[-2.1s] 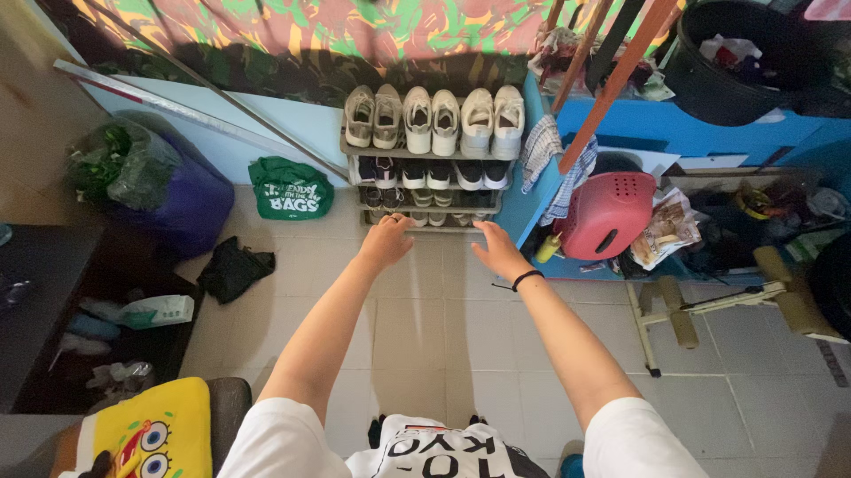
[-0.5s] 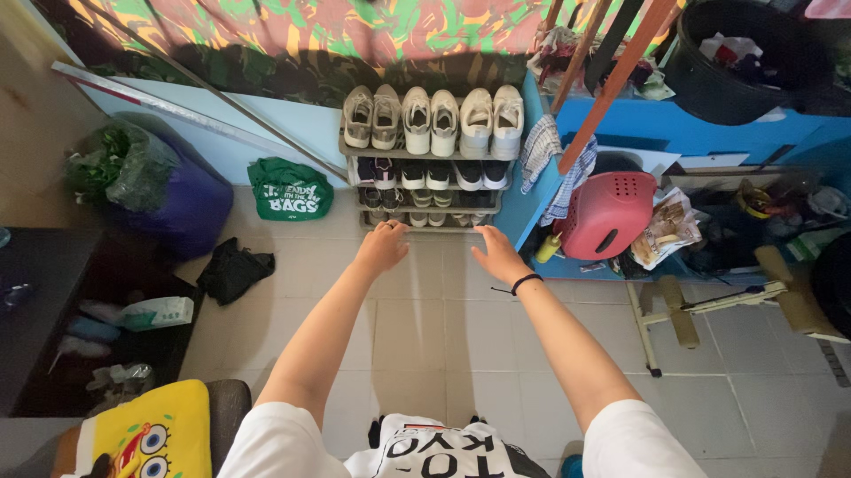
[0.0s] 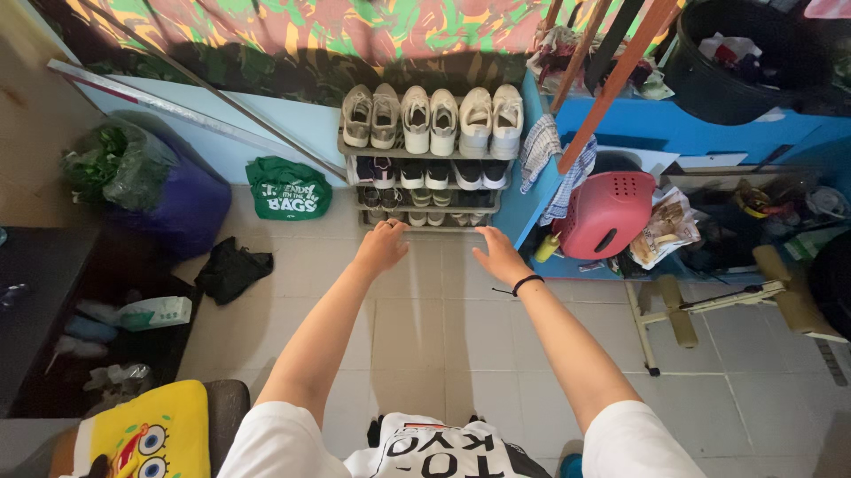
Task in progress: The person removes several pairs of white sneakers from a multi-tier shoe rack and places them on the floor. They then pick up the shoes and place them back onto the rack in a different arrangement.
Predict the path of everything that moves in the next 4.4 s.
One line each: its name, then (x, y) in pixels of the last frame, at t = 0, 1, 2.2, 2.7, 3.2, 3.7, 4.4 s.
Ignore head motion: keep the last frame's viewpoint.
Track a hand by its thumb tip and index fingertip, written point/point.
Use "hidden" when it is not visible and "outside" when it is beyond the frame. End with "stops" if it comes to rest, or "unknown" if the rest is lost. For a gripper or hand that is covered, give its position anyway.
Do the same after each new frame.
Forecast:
left hand: (406, 245)/(405, 228) (390, 240)/(390, 225) (380, 174)/(377, 162) (400, 172)/(397, 161) (380, 167)/(379, 157) (362, 141)/(360, 133) (359, 150)/(356, 143)
right hand: (475, 251)/(479, 229) (461, 241)/(465, 220) (458, 178)/(461, 158) (465, 161)/(466, 146) (442, 162)/(441, 149) (409, 148)/(407, 136) (401, 154)/(401, 144)

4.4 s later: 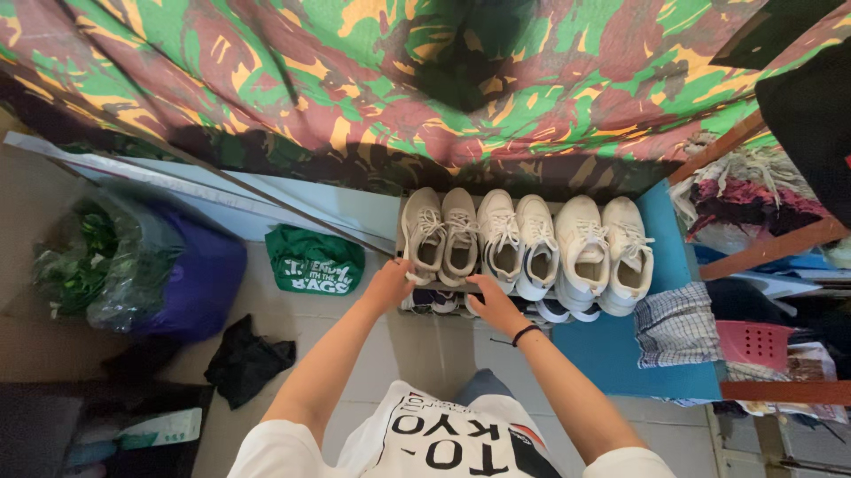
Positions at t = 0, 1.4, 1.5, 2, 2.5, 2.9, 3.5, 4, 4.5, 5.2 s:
grey-beige lace-up sneaker: (423, 235) (417, 238) (418, 238) (418, 239) (403, 233) (380, 240) (345, 295) (301, 379) (294, 445) outside
left hand: (413, 283)/(409, 272) (414, 293)/(420, 282) (411, 293)/(418, 280) (408, 294)/(410, 281) (397, 295)/(403, 276) (392, 300)/(394, 287) (371, 351)/(368, 342) (347, 420)/(340, 410) (352, 474)/(342, 461) outside
right hand: (469, 297)/(469, 278) (480, 254)/(472, 246) (478, 253)/(472, 245) (478, 254)/(471, 246) (467, 256)/(459, 253) (448, 253)/(443, 249) (399, 288)/(392, 285) (373, 351)/(364, 349) (370, 389)/(360, 389) (358, 429)/(347, 431)

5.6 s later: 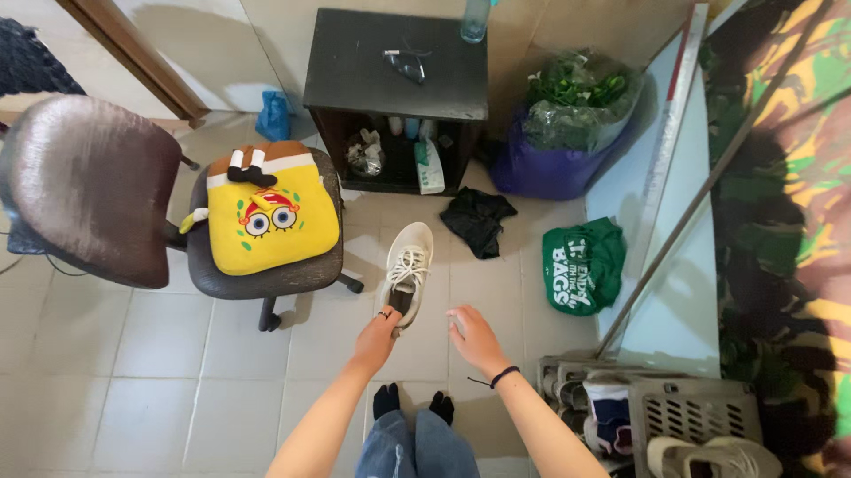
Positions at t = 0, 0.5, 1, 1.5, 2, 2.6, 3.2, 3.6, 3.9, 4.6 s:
grey-beige lace-up sneaker: (407, 271) (392, 262) (388, 258) (396, 246) stops
left hand: (392, 334)/(399, 319) (384, 318)/(389, 302) (385, 289)/(386, 281) (391, 279)/(394, 268) (391, 278)/(395, 271) (397, 270)/(393, 265) (388, 271)/(382, 268) (389, 294)/(384, 289) (388, 313)/(387, 301) (460, 313)/(465, 302)
right hand: (452, 327)/(450, 316) (440, 313)/(439, 303) (434, 283)/(432, 275) (439, 275)/(437, 267) (439, 272)/(438, 263) (435, 276)/(433, 264) (446, 303)/(445, 292) (480, 329)/(479, 317) (485, 335)/(485, 325) (542, 379)/(545, 371)

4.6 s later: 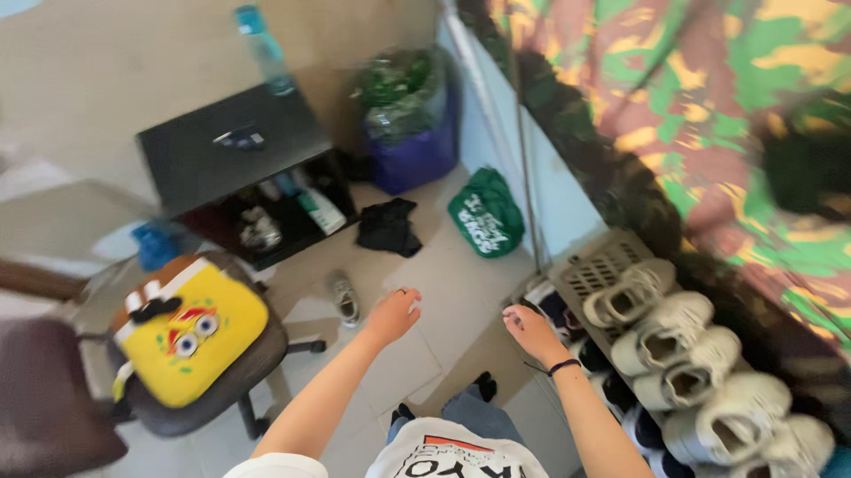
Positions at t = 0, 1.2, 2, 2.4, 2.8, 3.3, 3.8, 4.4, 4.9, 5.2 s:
grey-beige lace-up sneaker: (629, 293) (629, 293) (629, 293) (633, 285) (633, 289) (632, 291) (632, 286) (619, 260) (543, 265) (504, 281)
left hand: (417, 311)/(416, 301) (560, 289)/(562, 283) (549, 268)/(551, 263) (545, 267)/(547, 262) (538, 263)/(540, 258) (542, 264)/(544, 260) (537, 268)/(539, 262) (502, 280)/(503, 274) (449, 307)/(447, 302) (424, 319)/(421, 313)
right hand: (506, 321)/(506, 314) (590, 347)/(594, 340) (565, 332)/(579, 320) (564, 334)/(572, 329) (568, 339)/(577, 336) (566, 344)/(581, 338) (572, 335)/(587, 328) (572, 317)/(583, 308) (531, 313)/(535, 298) (506, 323)/(508, 307)

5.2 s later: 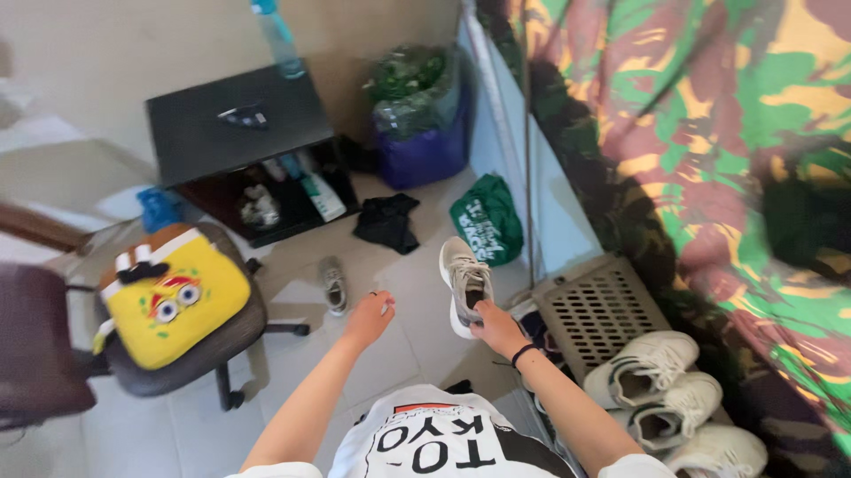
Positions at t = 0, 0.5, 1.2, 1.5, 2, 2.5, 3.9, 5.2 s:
grey-beige lace-up sneaker: (334, 287) (334, 287) (334, 287) (334, 287) (334, 287) (334, 287) (332, 280) (305, 278)
grey-beige lace-up sneaker: (467, 283) (419, 305) (380, 326) (386, 326) (389, 307) (379, 294) (360, 276) (331, 268)
left hand: (391, 309)/(390, 303) (337, 340)/(336, 334) (318, 357)/(318, 351) (321, 346)/(320, 341) (332, 340)/(330, 335) (346, 328)/(344, 323) (342, 299)/(338, 296) (328, 306)/(322, 299)
right hand: (472, 326)/(477, 312) (432, 341)/(437, 324) (402, 361)/(404, 341) (406, 360)/(409, 341) (403, 343)/(409, 328) (391, 321)/(394, 308) (374, 298)/(370, 291) (348, 292)/(343, 286)

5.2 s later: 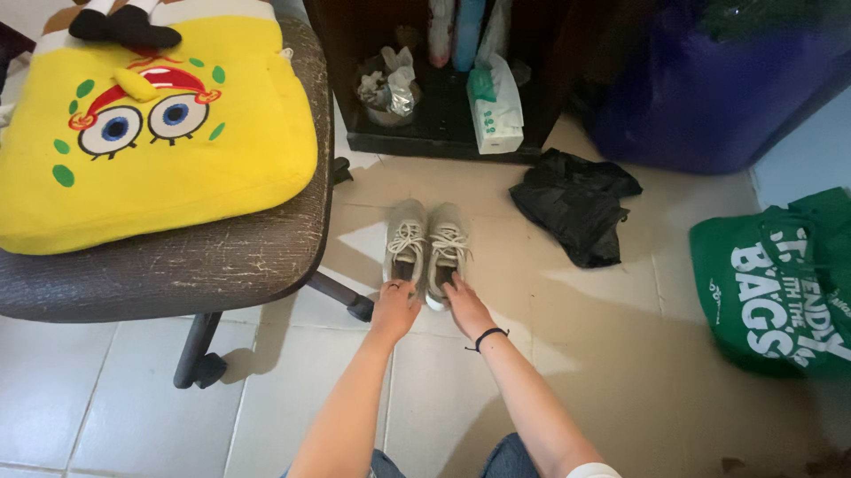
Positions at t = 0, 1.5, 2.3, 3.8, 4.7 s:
grey-beige lace-up sneaker: (406, 246) (419, 216) stops
grey-beige lace-up sneaker: (447, 250) (469, 214) stops
left hand: (417, 305)/(412, 290) (504, 265)/(482, 264) (656, 355)/(629, 329) (800, 429)/(779, 404) outside
right hand: (452, 298)/(446, 286) (614, 358)/(611, 300) (776, 441)/(781, 369) outside outside

